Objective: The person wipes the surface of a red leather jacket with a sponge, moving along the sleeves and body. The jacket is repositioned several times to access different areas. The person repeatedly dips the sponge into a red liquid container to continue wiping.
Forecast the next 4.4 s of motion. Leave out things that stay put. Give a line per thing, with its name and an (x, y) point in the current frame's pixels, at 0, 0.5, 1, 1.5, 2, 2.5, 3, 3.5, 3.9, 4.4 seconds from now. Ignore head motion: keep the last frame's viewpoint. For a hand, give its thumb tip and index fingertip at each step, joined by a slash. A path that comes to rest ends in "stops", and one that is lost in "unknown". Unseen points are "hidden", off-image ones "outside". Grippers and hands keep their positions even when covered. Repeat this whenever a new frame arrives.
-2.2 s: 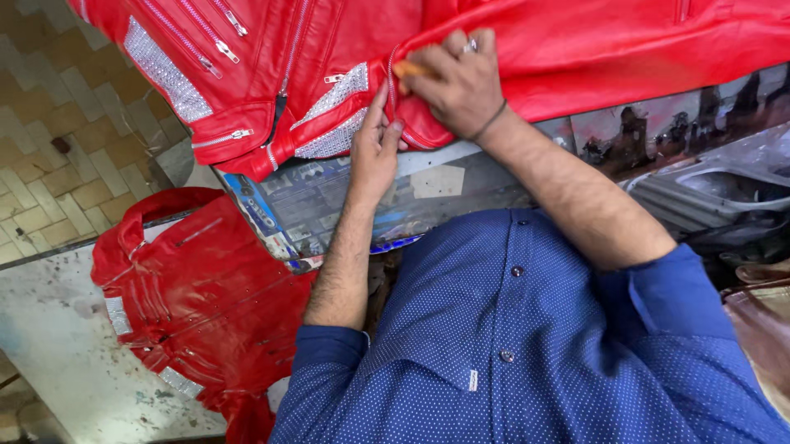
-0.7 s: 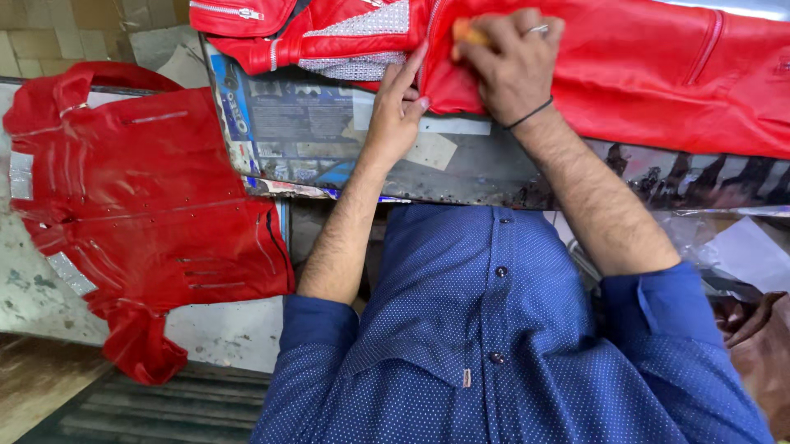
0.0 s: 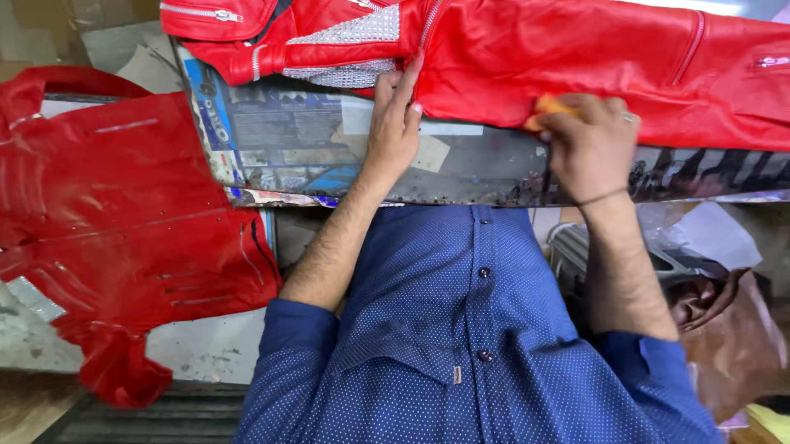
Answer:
yellow sponge stained red: (547, 112) (494, 94) (526, 77) (500, 91) (520, 81) (574, 111) (557, 90) (595, 87) (487, 86) (493, 61)
left hand: (416, 105)/(414, 52) (449, 125)/(435, 64) (456, 129)/(440, 71) (455, 127)/(442, 74) (448, 125)/(438, 69) (456, 127)/(436, 71) (459, 125)/(441, 69) (462, 124)/(443, 66) (455, 125)/(439, 66) (453, 120)/(434, 64)
right hand: (548, 129)/(543, 119) (503, 104)/(494, 91) (523, 111)/(511, 95) (514, 109)/(503, 94) (526, 101)/(526, 90) (566, 118)/(599, 99) (551, 89)/(560, 78) (591, 85)/(608, 72) (499, 89)/(506, 72) (488, 68)/(501, 46)

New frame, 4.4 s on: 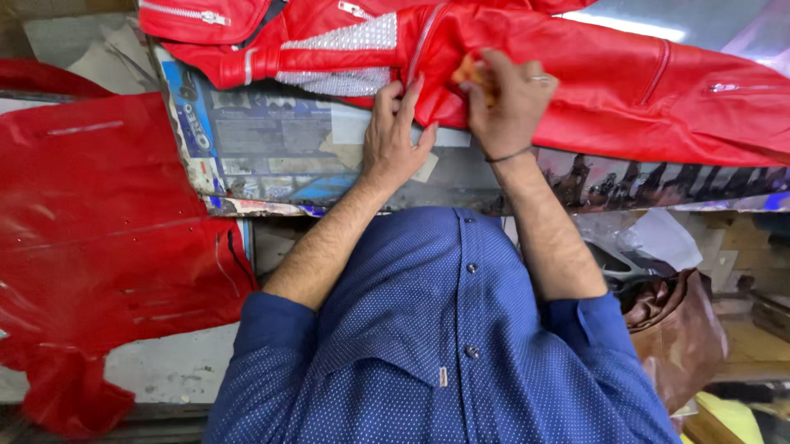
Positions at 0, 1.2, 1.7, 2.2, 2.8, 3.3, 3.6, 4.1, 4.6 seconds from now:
yellow sponge stained red: (474, 78) (576, 111) (510, 116) (537, 96) (557, 94) (546, 87) (600, 138) (695, 147) (658, 109)
left hand: (434, 130)/(417, 77) (417, 126)/(405, 84) (409, 128)/(396, 84) (408, 126)/(397, 82) (404, 124)/(392, 80) (400, 123)/(390, 79) (397, 124)/(385, 80) (368, 129)/(348, 88) (353, 105)/(314, 77)
right hand: (469, 83)/(483, 64) (566, 112)/(592, 106) (533, 111)/(557, 100) (522, 104)/(546, 83) (539, 114)/(529, 108) (541, 104)/(532, 100) (591, 148)/(585, 142) (677, 154)/(694, 152) (632, 134)/(643, 130)

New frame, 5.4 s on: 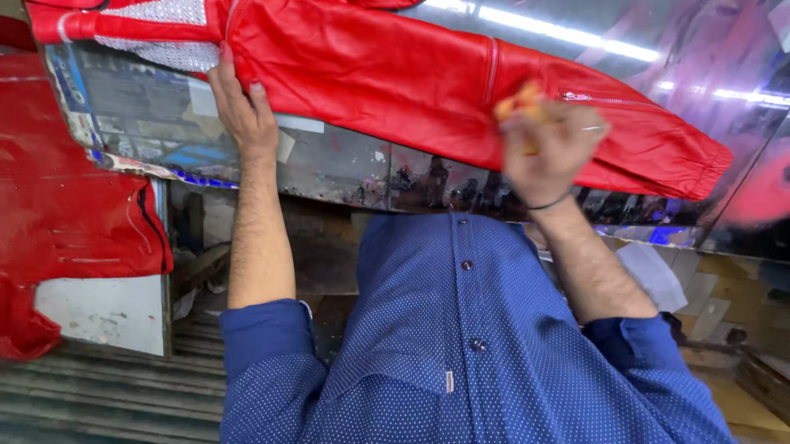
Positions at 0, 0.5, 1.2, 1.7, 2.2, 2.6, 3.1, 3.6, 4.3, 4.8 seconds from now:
red leather jacket with silver studded panels: (315, 57) (315, 57) (315, 57) (338, 60) (362, 85) stops
yellow sponge stained red: (522, 107) (779, 128) outside outside outside (750, 177) (609, 147) (597, 122) (553, 136) (560, 136)
left hand: (255, 82)/(227, 48) (251, 81)/(223, 45) (223, 85)/(203, 64) (220, 91)/(221, 84) (220, 101)/(203, 88) (518, 202)/(534, 169) (509, 207)/(531, 157) (516, 199)/(537, 157) stops
right hand: (506, 118)/(510, 118) (757, 138)/(784, 133) (770, 204)/outside (704, 188)/(749, 174) (770, 184)/outside (789, 188)/(768, 166) (610, 160)/(622, 151) (577, 130)/(583, 131) (564, 138)/(564, 142) (561, 138)/(567, 143)

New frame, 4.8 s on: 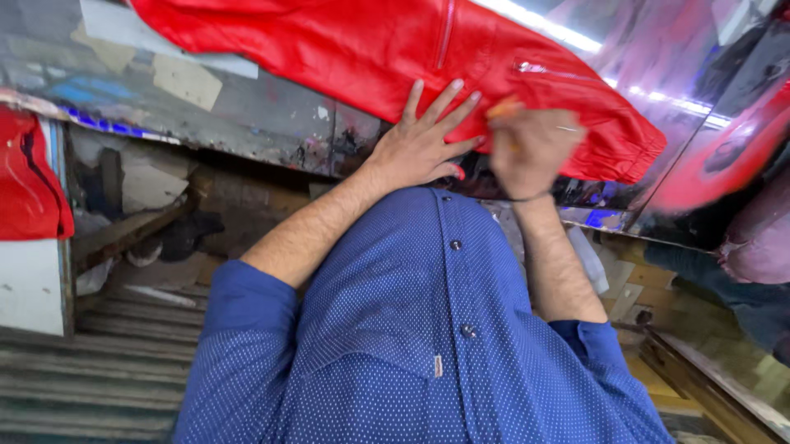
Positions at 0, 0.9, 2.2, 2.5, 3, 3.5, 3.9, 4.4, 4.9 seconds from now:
red leather jacket with silver studded panels: (278, 22) (278, 22) (278, 22) (278, 22) (278, 22) outside outside outside hidden
yellow sponge stained red: (504, 112) (520, 116) (621, 125) (698, 152) (689, 157) hidden hidden hidden (685, 155)
left hand: (460, 176)/(481, 137) (457, 168)/(463, 140) (445, 159)/(452, 135) (444, 150)/(446, 130) (310, 110)/(305, 97) (191, 40)/(162, 15) (188, 29)/(179, 13) outside unknown
right hand: (505, 116)/(509, 120) (520, 119)/(511, 115) (609, 119)/(641, 110) (687, 146)/(708, 156) (679, 182)/(688, 169) (669, 161)/(671, 150) (658, 176)/(653, 162) (662, 150)/(692, 136) (609, 161)/(614, 156)

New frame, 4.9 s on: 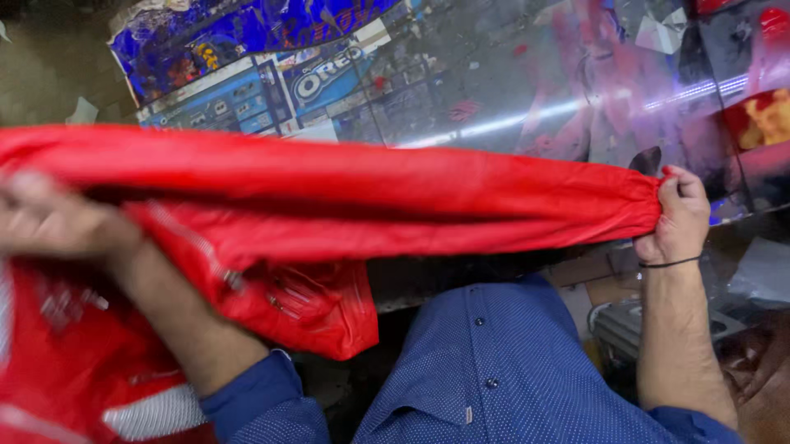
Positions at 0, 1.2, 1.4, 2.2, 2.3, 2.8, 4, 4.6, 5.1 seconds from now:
red leather jacket with silver studded panels: (235, 216) (343, 140) (344, 137) (351, 138) (350, 141) (349, 146) (364, 148) (376, 155) (382, 149)
left hand: (73, 123)/(78, 140) (346, 180)/(340, 178) (342, 167)/(338, 168) (352, 184)/(358, 181) (355, 186)/(359, 182) (355, 185)/(357, 178) (372, 122)/(353, 107) (370, 117)/(350, 112) (379, 147)/(354, 126)
right hand: (670, 172)/(671, 166) (673, 172)/(692, 142) (683, 156)/(691, 138) (694, 172)/(687, 204) (694, 171)/(689, 203) (696, 170)/(688, 198) (695, 175)/(670, 179) stops

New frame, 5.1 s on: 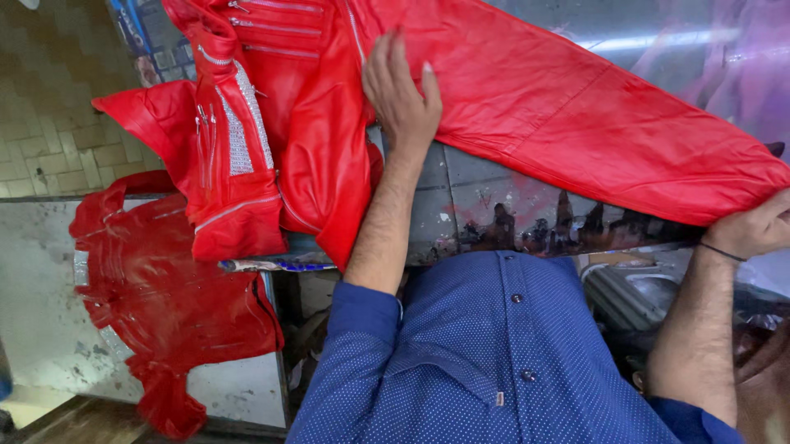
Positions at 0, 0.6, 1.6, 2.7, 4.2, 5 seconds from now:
red leather jacket with silver studded panels: (432, 80) (406, 56) (415, 88) stops
left hand: (422, 68)/(395, 33) (447, 87)/(431, 61) (667, 234)/(678, 193) (666, 233)/(680, 202) (708, 226)/(757, 179) (705, 234)/(762, 162)
right hand: outside/(770, 181) outside outside outside outside (789, 224)/(773, 219)

